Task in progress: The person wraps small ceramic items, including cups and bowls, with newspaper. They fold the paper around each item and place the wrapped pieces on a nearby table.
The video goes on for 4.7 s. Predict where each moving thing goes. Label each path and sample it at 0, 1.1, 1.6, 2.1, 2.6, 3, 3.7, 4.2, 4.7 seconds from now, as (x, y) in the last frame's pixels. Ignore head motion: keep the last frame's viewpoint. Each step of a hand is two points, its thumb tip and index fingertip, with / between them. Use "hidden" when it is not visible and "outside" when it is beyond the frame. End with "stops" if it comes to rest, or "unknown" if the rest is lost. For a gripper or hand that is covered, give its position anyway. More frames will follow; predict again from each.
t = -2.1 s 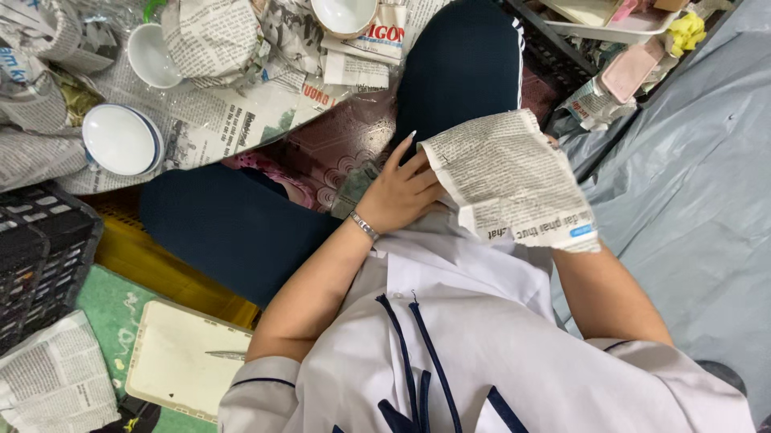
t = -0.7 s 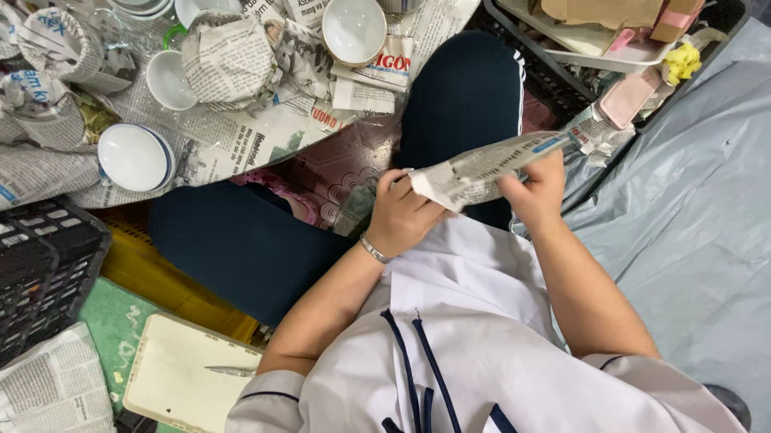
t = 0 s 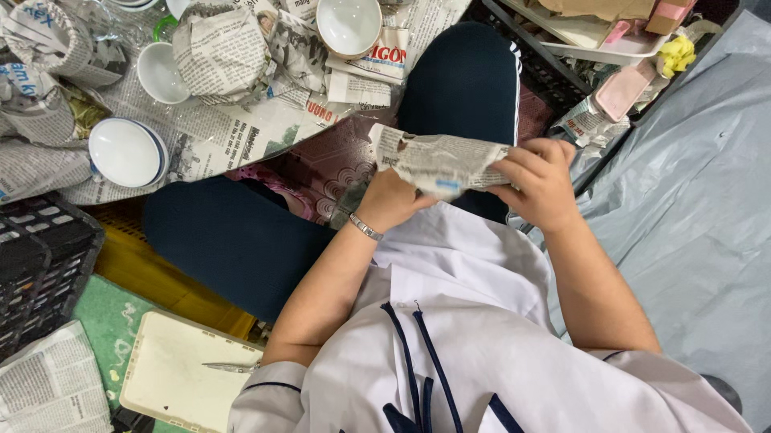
torn newspaper piece wrapping a small item: (440, 162) (459, 177) (471, 164) (477, 173) (473, 145) (470, 142) (476, 158) (492, 137) (482, 134)
left hand: (448, 194)/(444, 162) (442, 201)/(440, 176) (450, 205)/(447, 168) (451, 211)/(445, 174) (450, 187)/(445, 160) (453, 197)/(444, 154) (452, 185)/(438, 155) (460, 165)/(465, 132) (454, 161)/(456, 116)
right hand: (488, 188)/(491, 161) (499, 203)/(506, 169) (498, 189)/(511, 152) (506, 190)/(519, 156) (495, 184)/(499, 151) (499, 175)/(497, 141) (492, 191)/(499, 155) (496, 156)/(506, 116) (487, 154)/(501, 115)

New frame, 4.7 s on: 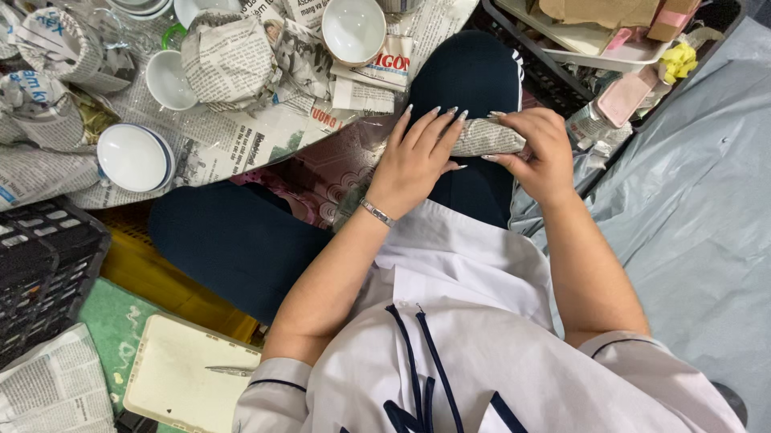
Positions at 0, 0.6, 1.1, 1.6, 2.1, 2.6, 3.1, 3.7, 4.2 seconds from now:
torn newspaper piece wrapping a small item: (484, 138) (481, 147) (458, 163) (451, 191) (444, 226) (437, 235) (442, 200) (442, 214) (427, 224)
left hand: (457, 165)/(459, 120) (446, 154)/(454, 122) (435, 187)/(428, 151) (438, 241)/(439, 197) (405, 262)/(443, 244) (400, 271)/(442, 253) (446, 243)/(443, 196) (426, 247)/(434, 214) (429, 267)/(433, 238)
right hand: (489, 159)/(503, 119) (489, 146)/(498, 125) (466, 190)/(468, 134) (460, 209)/(455, 161) (447, 244)/(433, 202) (427, 252)/(423, 215) (425, 192)/(451, 172) (439, 244)/(442, 191) (418, 249)/(419, 225)

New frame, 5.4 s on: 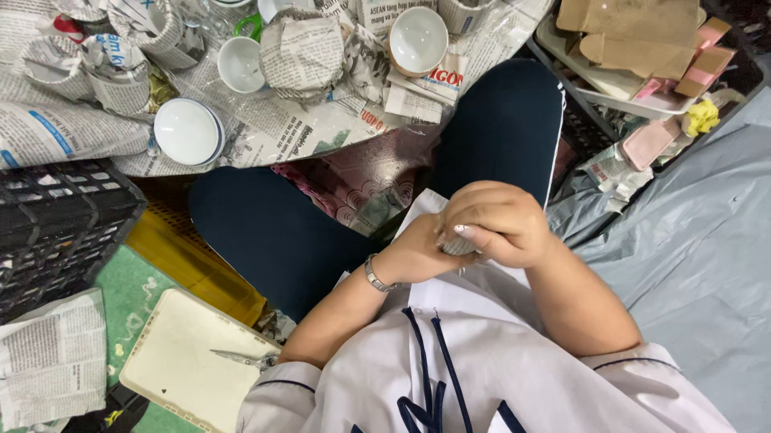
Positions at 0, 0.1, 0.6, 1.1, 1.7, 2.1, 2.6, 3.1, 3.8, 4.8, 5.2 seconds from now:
torn newspaper piece wrapping a small item: (458, 241) (455, 236) (459, 203) (435, 224) (338, 192) (233, 122) hidden hidden (120, 3) (128, 19) (128, 13)
left hand: (479, 260)/(479, 235) (477, 259)/(476, 234) (467, 236)/(461, 193) (446, 256)/(446, 203) (350, 211)/(338, 182) (224, 133)/(187, 113) (220, 119)/(177, 99) (206, 119)/(192, 105) (214, 113)/(209, 93) (224, 109)/(225, 90) (226, 102)/(223, 86)
right hand: (461, 227)/(450, 230) (460, 220)/(453, 227) (500, 212)/(462, 104) (422, 197)/(407, 205) (297, 176)/(291, 165) (168, 115)/(172, 103) (144, 78)/(139, 64) (124, 65)/(127, 54) outside (80, 38)/outside (173, 9)/outside

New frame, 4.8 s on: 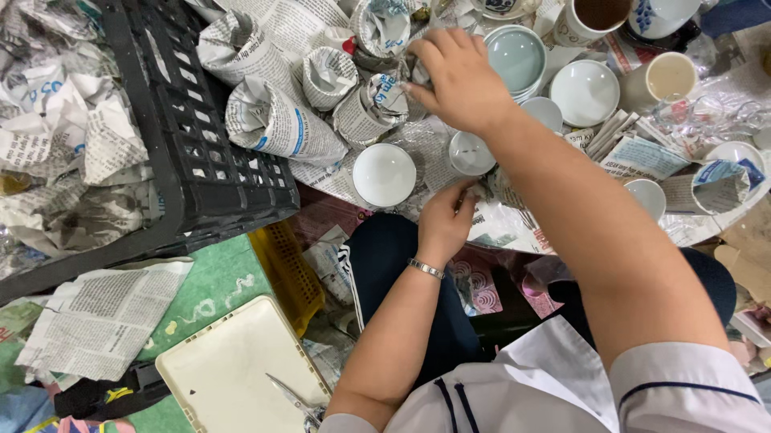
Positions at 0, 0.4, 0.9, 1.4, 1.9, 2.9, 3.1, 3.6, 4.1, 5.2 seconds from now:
newspaper sheet with red and blue headlines: (624, 252) (624, 252) (624, 252) (624, 252) (632, 253) (676, 274) (631, 287) (533, 297) (508, 280) (557, 267)
left hand: (470, 194)/(474, 177) (476, 191)/(477, 175) (487, 211)/(479, 170) (472, 201)/(474, 191) (471, 202)/(472, 194) (476, 211)/(478, 202) (496, 242)/(500, 231) (539, 323)/(548, 281) (496, 264)/(495, 259) (493, 262)/(493, 249)
right hand: (410, 88)/(415, 47) (529, 130)/(543, 87) (611, 246)/(645, 216) (599, 269)/(618, 261) (632, 278)/(666, 243) (688, 297)/(703, 286) (660, 301)/(653, 294) (553, 288)/(542, 302) (532, 305)/(546, 291) (581, 288)/(573, 271)

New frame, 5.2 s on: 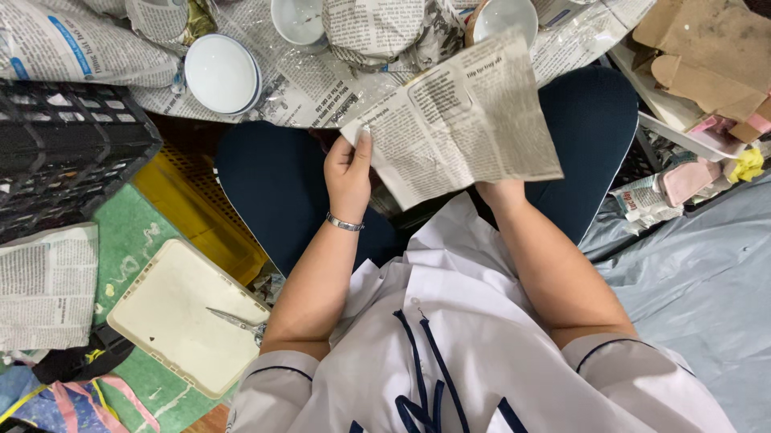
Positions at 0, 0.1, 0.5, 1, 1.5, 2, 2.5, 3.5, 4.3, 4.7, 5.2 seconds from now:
newspaper sheet with red and blue headlines: (455, 123) (457, 124) (478, 98) (489, 103) (430, 134) (432, 140) (427, 121) (585, 199) (540, 185) stops
left hand: (367, 136)/(370, 123) (371, 135)/(355, 118) (380, 157)/(373, 148) (431, 194)/(433, 187) (414, 182)/(408, 150) (412, 173)/(413, 164) (330, 145)/(329, 150) (568, 266)/(606, 204) (256, 96)/(238, 107) (209, 83)/(204, 111) (199, 86)/(208, 101)
right hand: (487, 138)/(479, 122) (489, 137)/(487, 116) (494, 131)/(497, 126) (474, 149)/(475, 141) (441, 174)/(440, 158) (465, 137)/(463, 129) (483, 134)/(486, 122) (665, 234)/(758, 236) (539, 212)/(583, 167) (541, 206)/(585, 164) (541, 200)/(583, 160)

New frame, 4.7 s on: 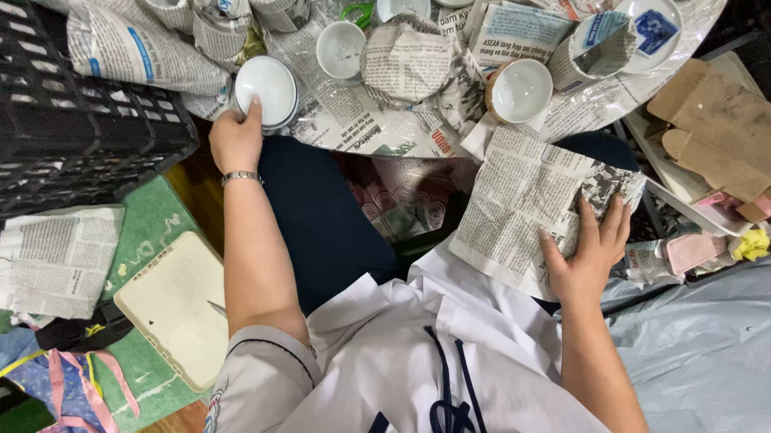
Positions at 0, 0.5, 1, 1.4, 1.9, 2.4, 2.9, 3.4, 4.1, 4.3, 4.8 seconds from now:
newspaper sheet with red and blue headlines: (540, 210) (539, 211) (532, 211) (529, 218) (568, 214) (598, 205) (565, 191) (580, 176) (593, 193) (597, 190) (593, 196)
small white bowl: (264, 90) (270, 91) (267, 90) (270, 92) (280, 95) stops
tall blue ceramic cup: hidden hidden hidden hidden hidden hidden outside (700, 30) (546, 264) (560, 267) (566, 264)
left hand: (256, 100)/(248, 123) (247, 101)/(253, 114) (250, 96)/(249, 117) (259, 96)/(248, 119) (347, 143)/(335, 156) (558, 292)/(595, 260) (552, 292)/(569, 265) (555, 281)/(588, 246) (520, 304)/(545, 228) (523, 297)/(561, 284) (512, 287)/(561, 246)
right hand: (540, 236)/(583, 201) (541, 231)/(581, 197) (537, 232)/(575, 199) (534, 239)/(573, 206) (588, 242)/(579, 194) (712, 58)/(714, 26) outside (688, 96)/(673, 98) (551, 300)/(553, 292) (551, 295)/(555, 285) (549, 294)/(568, 281)

